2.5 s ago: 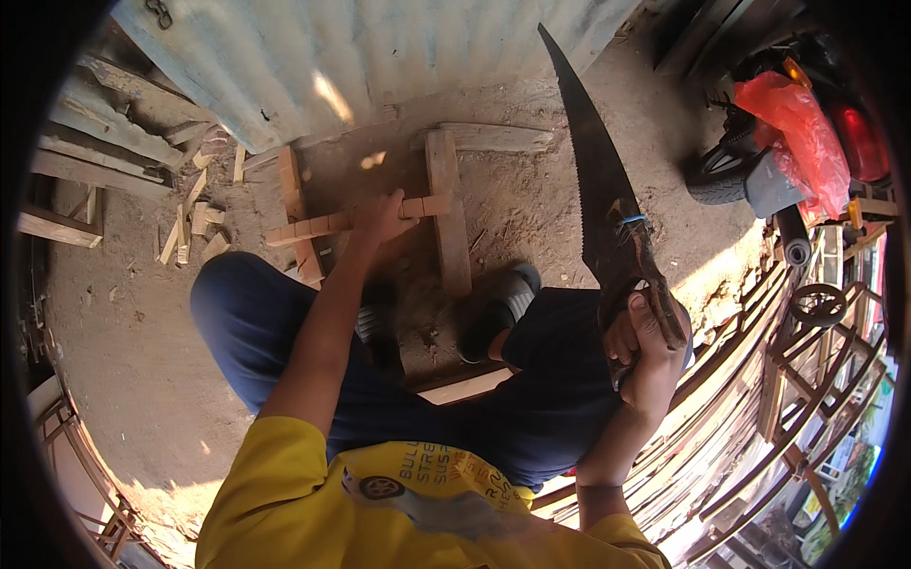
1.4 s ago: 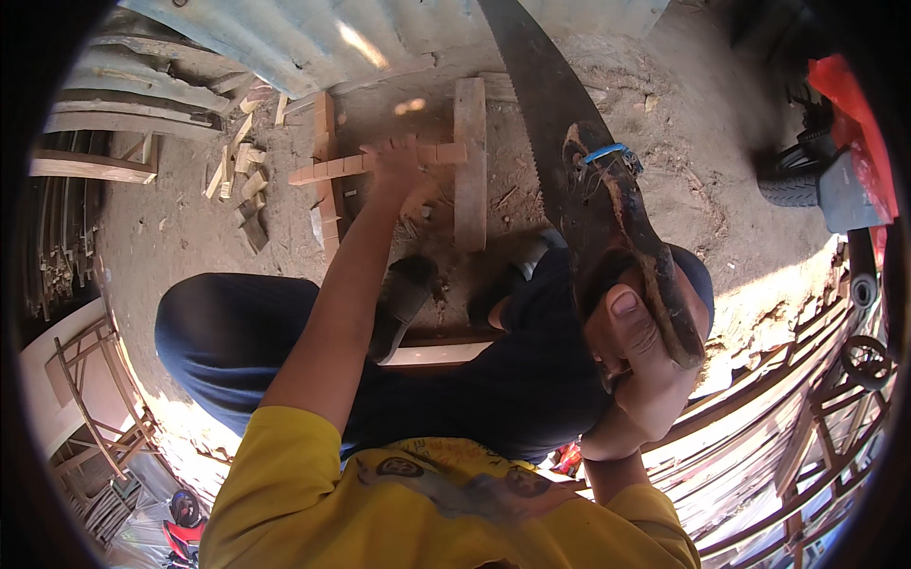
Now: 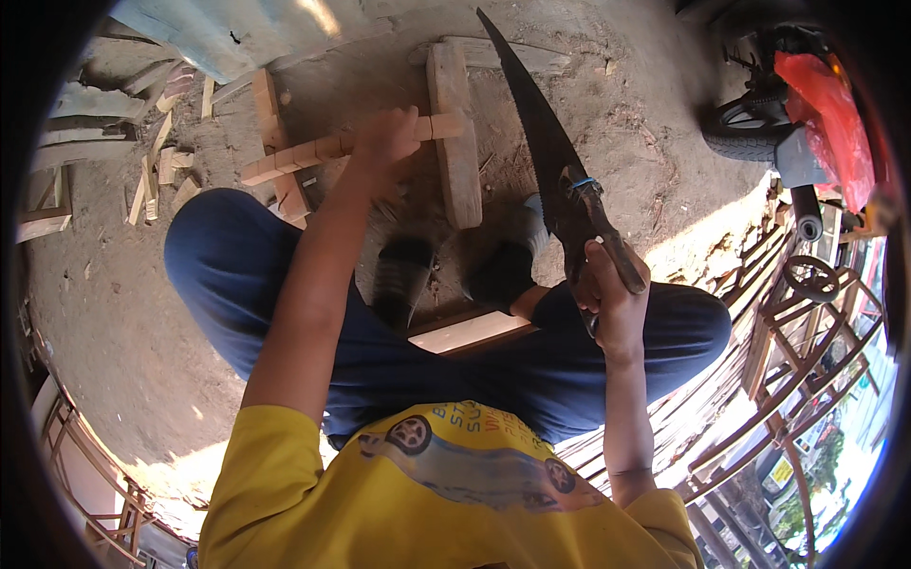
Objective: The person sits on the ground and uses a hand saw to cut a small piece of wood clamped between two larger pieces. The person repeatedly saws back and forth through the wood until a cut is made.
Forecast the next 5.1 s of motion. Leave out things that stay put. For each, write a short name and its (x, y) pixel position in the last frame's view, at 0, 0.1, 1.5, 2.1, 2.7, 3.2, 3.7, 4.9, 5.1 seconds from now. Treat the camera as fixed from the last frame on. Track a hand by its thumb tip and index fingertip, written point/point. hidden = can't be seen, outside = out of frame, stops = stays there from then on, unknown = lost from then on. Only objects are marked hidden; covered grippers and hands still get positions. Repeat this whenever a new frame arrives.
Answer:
hand saw with dark blade and blue tie: (567, 185) (533, 179) (466, 218) (487, 273) (498, 305) (502, 312) (561, 289) (578, 236) (575, 234)
thin wood strip with saw cuts: (353, 144) (357, 144) (360, 143) (366, 146) (359, 145) (355, 151) (365, 143) (331, 155) (331, 155)
thick grey wooden block: (454, 135) (454, 135) (454, 135) (454, 135) (454, 135) (454, 135) (454, 135) (437, 150) (430, 147)
left hand: (416, 141)/(407, 123) (418, 140)/(410, 123) (418, 142)/(407, 125) (422, 148)/(410, 129) (410, 147)/(395, 128) (414, 147)/(397, 130) (415, 145)/(400, 124) (442, 91)/(415, 90) (437, 92)/(408, 87)
right hand: (586, 242)/(588, 259) (547, 235)/(547, 255) (466, 279)/(468, 289) (494, 344)/(501, 358) (507, 382)/(512, 394) (509, 388)/(514, 399) (551, 372)/(553, 375) (568, 308)/(562, 312) (567, 307)/(561, 312)

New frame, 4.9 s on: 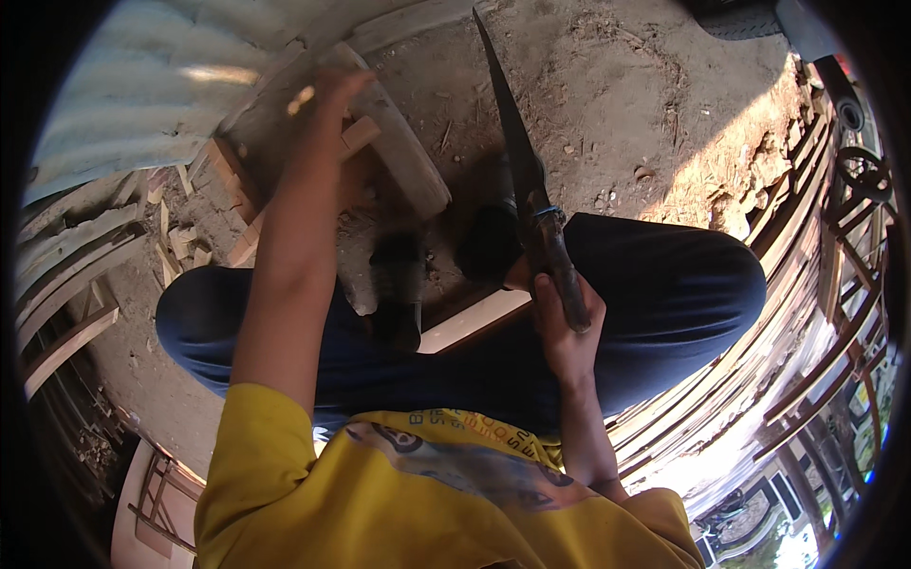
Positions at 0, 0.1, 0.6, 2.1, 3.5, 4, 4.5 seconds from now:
hand saw with dark blade and blue tie: (531, 188) (525, 186) (514, 182) (403, 224) (403, 230) (396, 234) (416, 227)
thin wood strip with saw cuts: (299, 181) (299, 181) (313, 168) (302, 184) (322, 166) (297, 183) (294, 183)
thick grey wooden block: (393, 134) (386, 133) (376, 125) stops
reddish-brown wooden block: (245, 193) (245, 193) (245, 193) (245, 193) (263, 200) (249, 220) (249, 220)
left hand: (371, 76)/(350, 86) (368, 79)/(344, 86) (343, 125)/(324, 123) (352, 156)/(330, 141) (265, 199)/(259, 203) (272, 203)/(258, 190) (278, 206)/(277, 192)
right hand: (538, 279)/(536, 285) (534, 280)/(534, 285) (532, 260)/(524, 271) (438, 291)/(449, 294) (427, 290)/(441, 296) (424, 297)/(437, 299) (441, 299)/(457, 308)

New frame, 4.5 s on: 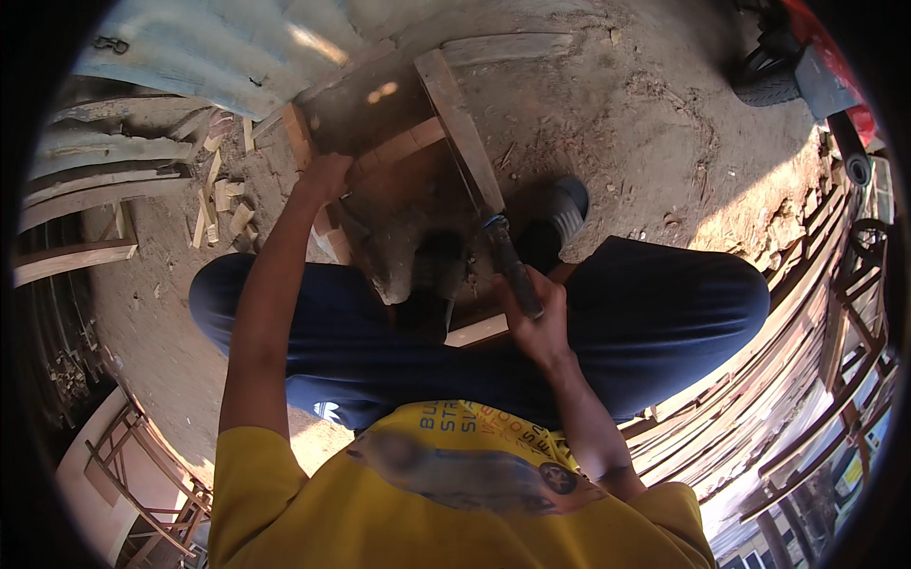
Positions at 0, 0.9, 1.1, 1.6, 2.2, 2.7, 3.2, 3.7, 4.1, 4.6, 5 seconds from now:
hand saw with dark blade and blue tie: (488, 211) (503, 210) (493, 205) (468, 209) (473, 211) (487, 202) (507, 201) (486, 202) (483, 200) (495, 257) (500, 276)
thin wood strip with saw cuts: (364, 165) (374, 157) (371, 158) (371, 158) (371, 158) (371, 158) (376, 156) (375, 158) (384, 153) stops
reddish-brown wooden block: (313, 182) (313, 182) (312, 180) (318, 182) (313, 178) (306, 165) stops
left hand: (343, 182)/(345, 169) (322, 181)/(309, 172) (334, 230)/(308, 242) (343, 220)/(322, 224) (339, 206)/(327, 223) (370, 224)/(349, 216) (410, 154)/(395, 117) (441, 146)/(424, 127) (441, 146)/(426, 135) (430, 137)/(427, 133) (438, 139)/(426, 127)
right hand: (497, 278)/(507, 292) (514, 280)/(517, 288) (506, 276)/(510, 284) (485, 279)/(490, 285) (487, 278)/(495, 287) (500, 271)/(506, 282) (516, 272)/(521, 278) (502, 269)/(509, 280) (499, 264)/(505, 272) (510, 336)/(517, 340) (505, 359)/(514, 371)

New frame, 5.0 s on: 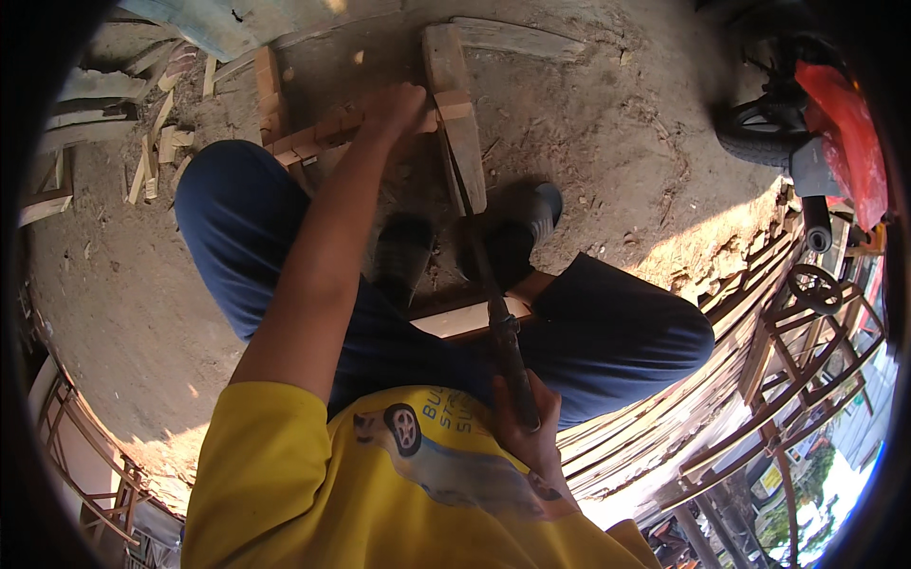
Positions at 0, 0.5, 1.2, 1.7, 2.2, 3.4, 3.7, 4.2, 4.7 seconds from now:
hand saw with dark blade and blue tie: (492, 292) (482, 269) (482, 264) (490, 289) (502, 300) (481, 265) (479, 278) (493, 307) (498, 295)
left hand: (422, 119)/(412, 103) (422, 123)/(406, 104) (408, 131)/(393, 104) stops
right hand: (494, 376)/(500, 386) (488, 348)/(492, 360) (488, 343)/(490, 352) (498, 377)/(504, 387) (506, 378)/(510, 387) (486, 341)/(490, 347) (483, 355)/(487, 364) (501, 387)/(505, 400) (504, 380)/(508, 386)

